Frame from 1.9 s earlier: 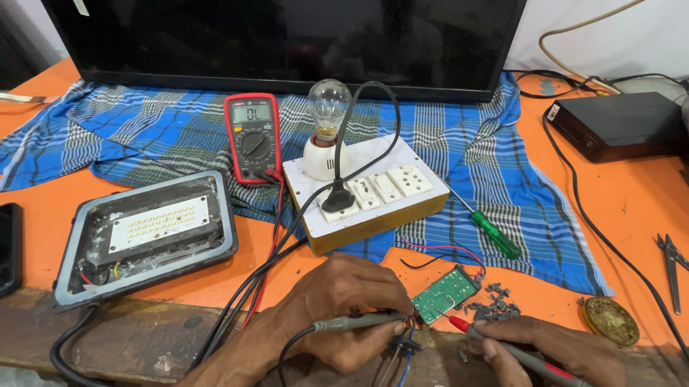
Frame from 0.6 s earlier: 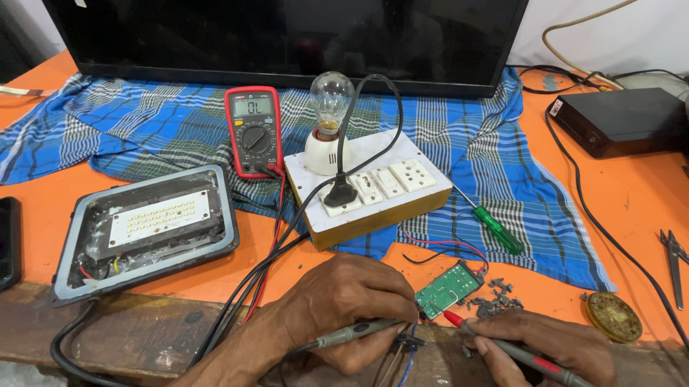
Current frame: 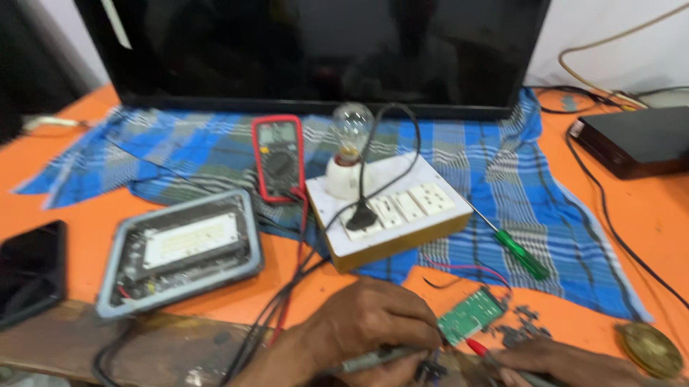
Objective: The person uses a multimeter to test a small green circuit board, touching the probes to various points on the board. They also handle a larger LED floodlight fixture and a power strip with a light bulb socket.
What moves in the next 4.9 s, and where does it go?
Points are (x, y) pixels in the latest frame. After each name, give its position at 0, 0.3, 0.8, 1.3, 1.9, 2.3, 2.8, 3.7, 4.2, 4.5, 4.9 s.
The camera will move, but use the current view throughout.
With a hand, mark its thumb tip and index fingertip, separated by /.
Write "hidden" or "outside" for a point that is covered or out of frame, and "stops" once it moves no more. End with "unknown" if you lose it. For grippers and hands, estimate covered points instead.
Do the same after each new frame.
red-tipped multimeter probe: (517, 373) (467, 344) (471, 350) (514, 371) (520, 372) (522, 369) (521, 372) stops
grey multimeter probe with black lead: (377, 358) (377, 355) (376, 349) (375, 352) (375, 351) (374, 349) (376, 348) (379, 343) stops
right hand: (501, 374)/(492, 358) (490, 358)/(478, 344) (510, 376)/(493, 360) (499, 364)/(492, 347) (493, 364)/(489, 351) (502, 358)/(503, 348) (497, 364)/(493, 349) (496, 367)/(495, 354) stops

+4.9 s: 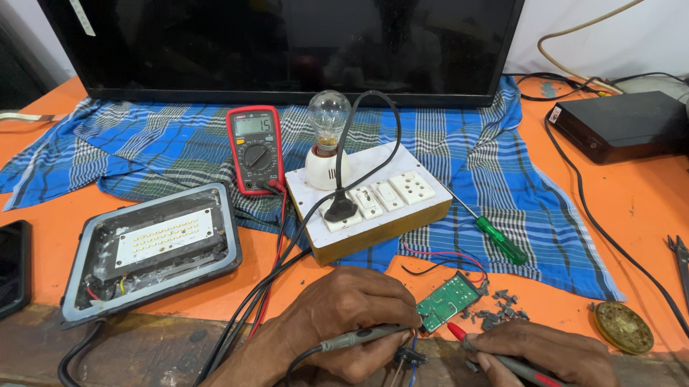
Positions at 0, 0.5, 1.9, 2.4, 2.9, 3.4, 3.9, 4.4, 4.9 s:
grey multimeter probe with black lead: (363, 335) (367, 325) (365, 322) stops

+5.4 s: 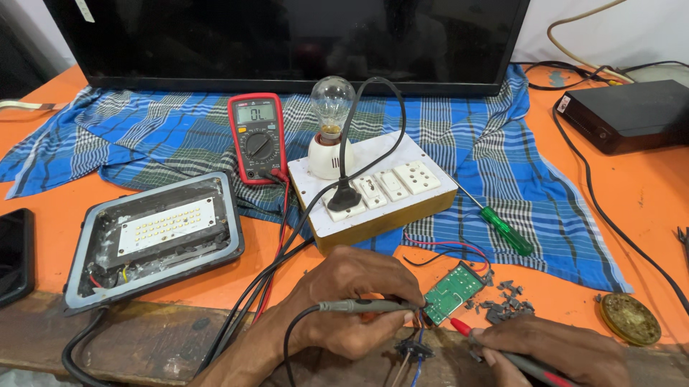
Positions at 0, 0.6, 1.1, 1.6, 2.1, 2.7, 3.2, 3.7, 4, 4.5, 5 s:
red-tipped multimeter probe: (517, 360) (516, 360) (520, 360) (516, 356) (515, 358) (515, 363) (515, 360) (515, 358) (517, 356) (518, 353) (528, 346)
right hand: (492, 346)/(486, 335) (490, 349)/(481, 335) (499, 348)/(490, 336) (494, 346)/(486, 335) (491, 348)/(484, 334) (491, 350)/(482, 334) (488, 349)/(479, 335) (492, 346)/(484, 333) (494, 348)/(485, 334) (496, 346)/(492, 328) (495, 332)/(481, 321)

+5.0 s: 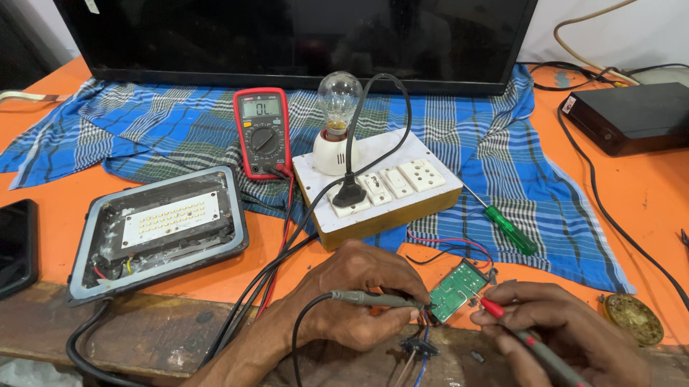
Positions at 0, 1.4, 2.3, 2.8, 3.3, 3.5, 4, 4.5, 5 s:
red-tipped multimeter probe: (534, 345) (497, 357) stops
right hand: (501, 331)/(487, 319) (472, 349)/(471, 338) (476, 350)/(468, 337) (475, 348)/(466, 336) (474, 351)/(467, 338) (473, 349)/(469, 338) (475, 350)/(470, 339) (475, 349)/(465, 335) (478, 349)/(470, 338)

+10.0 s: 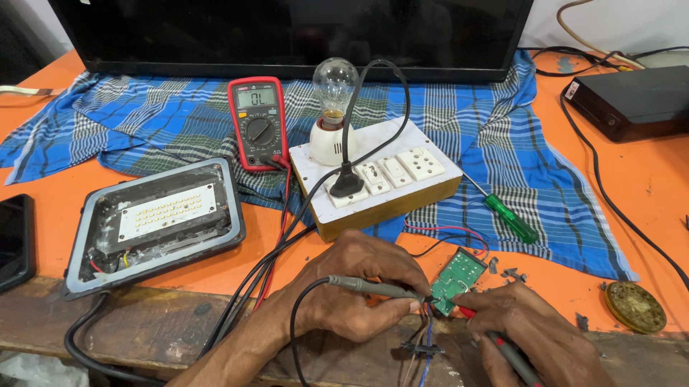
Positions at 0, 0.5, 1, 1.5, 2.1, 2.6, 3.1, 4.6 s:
small green circuit board: (456, 279) (457, 280) (457, 280) (457, 281) (457, 280) (458, 280) (456, 280) (458, 293)
grey multimeter probe with black lead: (375, 287) (379, 287) (377, 287) (373, 289) (374, 289) (372, 286) (373, 288) (373, 326)
left hand: (402, 308)/(421, 298) (408, 304)/(424, 294) (409, 305)/(426, 295) (402, 311)/(420, 301) (404, 311)/(420, 302) (404, 305)/(420, 295) (403, 307)/(421, 297) (409, 281)/(435, 238)
right hand: (483, 331)/(476, 328) (483, 343)/(477, 333) (481, 339)/(474, 330) (487, 337)/(478, 328) (485, 334)/(477, 328) (488, 336)/(479, 328) (478, 338)/(471, 327) (536, 311)/(497, 264)

